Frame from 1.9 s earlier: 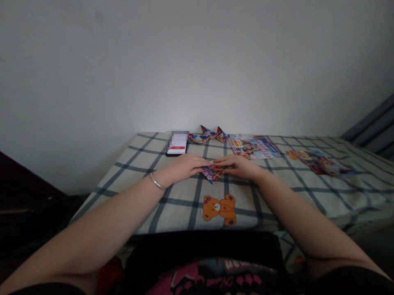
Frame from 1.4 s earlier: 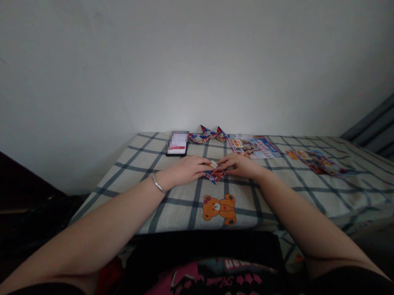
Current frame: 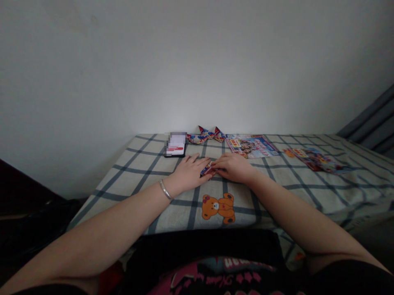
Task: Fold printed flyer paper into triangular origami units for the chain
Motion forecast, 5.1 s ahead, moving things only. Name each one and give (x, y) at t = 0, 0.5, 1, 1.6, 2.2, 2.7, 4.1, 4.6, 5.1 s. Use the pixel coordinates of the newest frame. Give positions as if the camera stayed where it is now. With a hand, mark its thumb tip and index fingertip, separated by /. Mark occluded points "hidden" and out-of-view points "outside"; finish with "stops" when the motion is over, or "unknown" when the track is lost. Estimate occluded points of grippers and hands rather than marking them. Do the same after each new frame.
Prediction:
left hand: (212, 175)/(211, 161) (210, 173)/(211, 161) (208, 175)/(209, 162) (203, 177)/(202, 170) (205, 172)/(203, 171) (201, 169)/(196, 172) (205, 172)/(202, 173) (206, 169)/(209, 165) (208, 168)/(212, 166)
right hand: (217, 172)/(211, 170) (218, 171)/(214, 170) (219, 171)/(217, 170) (214, 176)/(210, 173) (218, 170)/(217, 170) (221, 170)/(221, 170) stops

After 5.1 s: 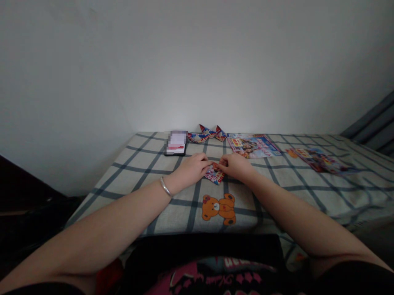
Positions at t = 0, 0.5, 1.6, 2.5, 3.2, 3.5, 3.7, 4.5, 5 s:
folded colorful flyer paper: (214, 173) (214, 173) (214, 172) (211, 163) (212, 170) (215, 171) (216, 171) (213, 166) (213, 165)
left hand: (208, 168)/(213, 165) (211, 169)/(211, 164) (206, 170)/(211, 160) (205, 158)/(204, 158) (204, 169)/(206, 170) (211, 179)/(212, 174) (211, 181)/(212, 175) (206, 171)/(202, 171) (207, 170)/(202, 171)
right hand: (217, 166)/(222, 169) (215, 168)/(218, 166) (225, 170)/(224, 169) (217, 170)/(217, 165) (219, 174)/(212, 172) (218, 175)/(211, 171) (224, 171)/(212, 169) (224, 172)/(221, 170) (223, 168)/(224, 170)

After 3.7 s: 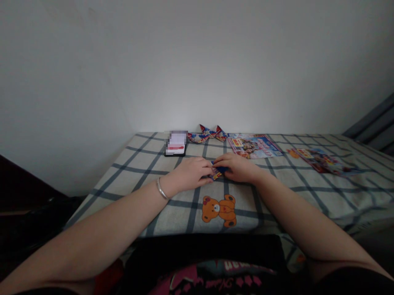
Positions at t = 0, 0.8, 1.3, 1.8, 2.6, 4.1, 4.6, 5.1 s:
left hand: (211, 182)/(213, 176) (206, 172)/(202, 172) (207, 170)/(202, 172) (206, 169)/(206, 167) (208, 169)/(212, 165) (209, 170)/(214, 171) (208, 175)/(215, 174) (206, 175)/(212, 175)
right hand: (225, 172)/(212, 169) (225, 173)/(222, 171) (223, 168)/(225, 170) (222, 167)/(222, 168) (220, 166)/(221, 166) (217, 166)/(217, 164) (221, 172)/(217, 174) (228, 172)/(224, 175)

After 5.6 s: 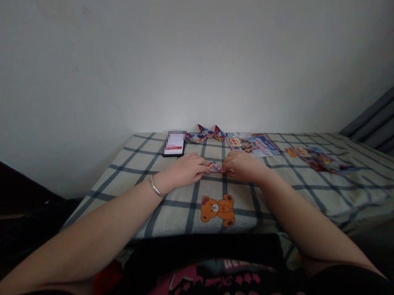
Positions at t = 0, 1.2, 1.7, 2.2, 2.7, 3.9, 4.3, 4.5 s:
folded colorful flyer paper: (214, 167) (213, 168) (211, 167) (213, 163) (212, 157) (214, 169) stops
left hand: (203, 173)/(208, 174) (197, 173)/(200, 175) (201, 172)/(204, 171) (202, 169)/(211, 163) (201, 170)/(213, 160) (203, 174)/(217, 164) (205, 177)/(217, 172) (205, 176)/(216, 173)
right hand: (230, 172)/(226, 174) (228, 173)/(226, 176) (218, 172)/(217, 169) (219, 166)/(218, 165) (217, 164)/(214, 159) (224, 163)/(218, 164) (218, 168)/(218, 167) (215, 174)/(215, 164)

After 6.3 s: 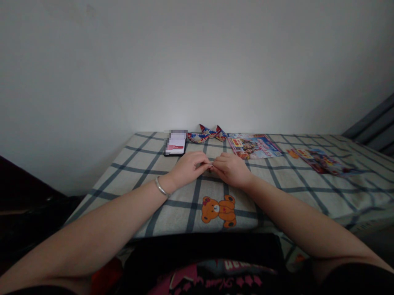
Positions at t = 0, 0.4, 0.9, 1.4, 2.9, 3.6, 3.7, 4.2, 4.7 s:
left hand: (211, 166)/(208, 170) (209, 167)/(206, 169) (209, 168)/(203, 170) (209, 169)/(202, 172) (209, 165)/(208, 163) (208, 164)/(209, 165) (207, 163)/(208, 165) (203, 164)/(205, 163) (203, 160)/(206, 156)
right hand: (210, 169)/(215, 172) (211, 167)/(216, 171) (212, 169)/(216, 171) (211, 169)/(214, 171) (213, 165)/(213, 164) (213, 165)/(213, 166) (214, 164)/(214, 165) (214, 164)/(211, 165) (216, 162)/(217, 164)

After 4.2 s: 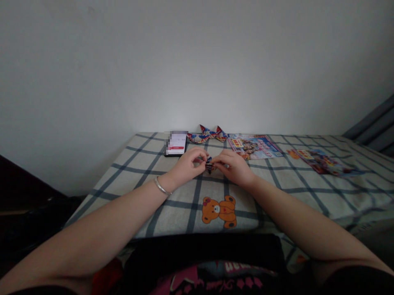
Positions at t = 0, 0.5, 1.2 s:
right hand: (215, 164)/(211, 165) (216, 163)/(217, 165) (228, 163)/(217, 161)

